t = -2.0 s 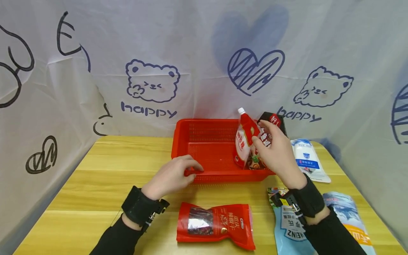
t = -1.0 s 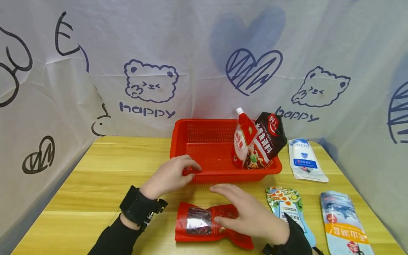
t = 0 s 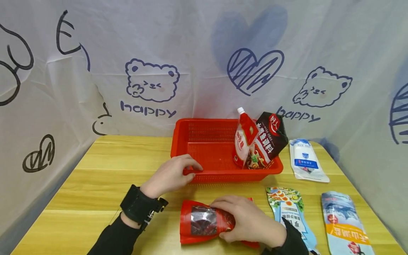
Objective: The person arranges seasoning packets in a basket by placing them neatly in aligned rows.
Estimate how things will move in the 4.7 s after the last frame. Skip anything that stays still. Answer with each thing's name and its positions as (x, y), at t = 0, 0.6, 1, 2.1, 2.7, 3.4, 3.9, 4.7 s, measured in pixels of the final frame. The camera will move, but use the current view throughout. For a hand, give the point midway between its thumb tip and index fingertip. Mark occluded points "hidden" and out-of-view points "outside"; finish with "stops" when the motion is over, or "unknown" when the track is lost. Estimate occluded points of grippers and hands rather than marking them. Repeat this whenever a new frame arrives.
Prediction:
red dried chili packet with clear window: (219, 222) (230, 188) (229, 168) (223, 171) (218, 162) (219, 154) (223, 157) (223, 167)
left hand: (197, 171) (197, 171) (196, 169) (201, 154) (192, 148) (191, 144) (195, 147) (208, 167)
right hand: (212, 216) (225, 188) (226, 169) (218, 170) (241, 145) (238, 147) (242, 149) (236, 154)

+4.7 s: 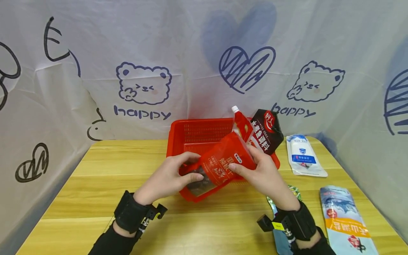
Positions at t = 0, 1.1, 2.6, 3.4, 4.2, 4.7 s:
red dried chili packet with clear window: (217, 167) (221, 146) (217, 139) (219, 139) (218, 143) (218, 143)
left hand: (203, 168) (197, 153) (194, 172) stops
right hand: (230, 153) (232, 144) (219, 136) (222, 135) (255, 137) (276, 164)

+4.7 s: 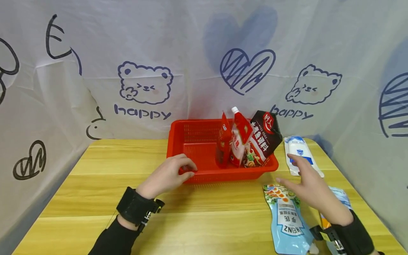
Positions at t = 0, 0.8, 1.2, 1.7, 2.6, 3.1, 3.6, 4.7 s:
light blue Heinz salad dressing pouch: (288, 219) (289, 218) (287, 218) (288, 214) (253, 179) (223, 173) (214, 182) (208, 180)
right hand: (275, 164) (280, 190) (280, 191) (284, 182) (258, 150) (229, 146) (215, 153) (211, 154)

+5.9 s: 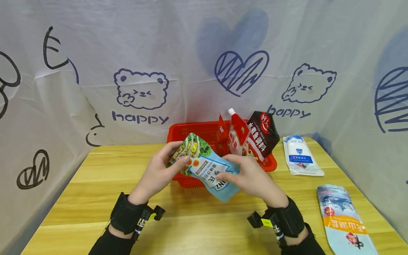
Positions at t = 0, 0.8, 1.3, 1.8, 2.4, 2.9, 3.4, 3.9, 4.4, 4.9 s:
light blue Heinz salad dressing pouch: (207, 168) (206, 173) (204, 164) (203, 158) (208, 162) (208, 171) (208, 165) (208, 159) (210, 158) (213, 134)
left hand: (189, 151) (191, 158) (183, 150) (179, 146) (187, 149) (195, 164) (191, 160) (187, 157) (189, 153) (186, 154)
right hand: (215, 168) (216, 168) (221, 152) (218, 156) (223, 159) (222, 165) (223, 156) (224, 152) (225, 147) (223, 131)

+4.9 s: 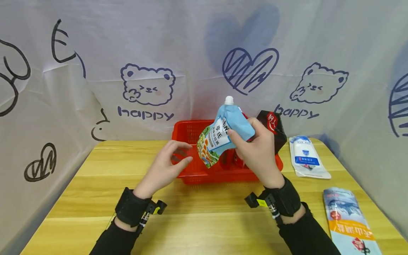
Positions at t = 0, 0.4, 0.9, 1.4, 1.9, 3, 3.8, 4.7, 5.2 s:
light blue Heinz salad dressing pouch: (220, 133) (214, 134) (208, 139) (207, 141) (210, 141) (214, 142) stops
left hand: (191, 152) (194, 165) (195, 172) stops
right hand: (230, 131) (221, 130) (209, 134) (208, 139) (210, 140) (256, 125) (301, 129) (300, 152) (301, 150)

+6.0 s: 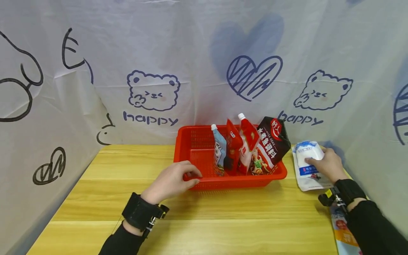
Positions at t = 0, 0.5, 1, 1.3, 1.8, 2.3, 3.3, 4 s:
white salt packet with blue label: (310, 165) (313, 166) (314, 168) (308, 170) (277, 176) (240, 182) (217, 191) (214, 199)
left hand: (199, 177) (199, 177) (199, 177) (199, 177) (199, 177) (199, 177) (198, 156) (206, 164)
right hand: (309, 154) (313, 151) (316, 153) (311, 154) (279, 157) (241, 161) (217, 170) (211, 176)

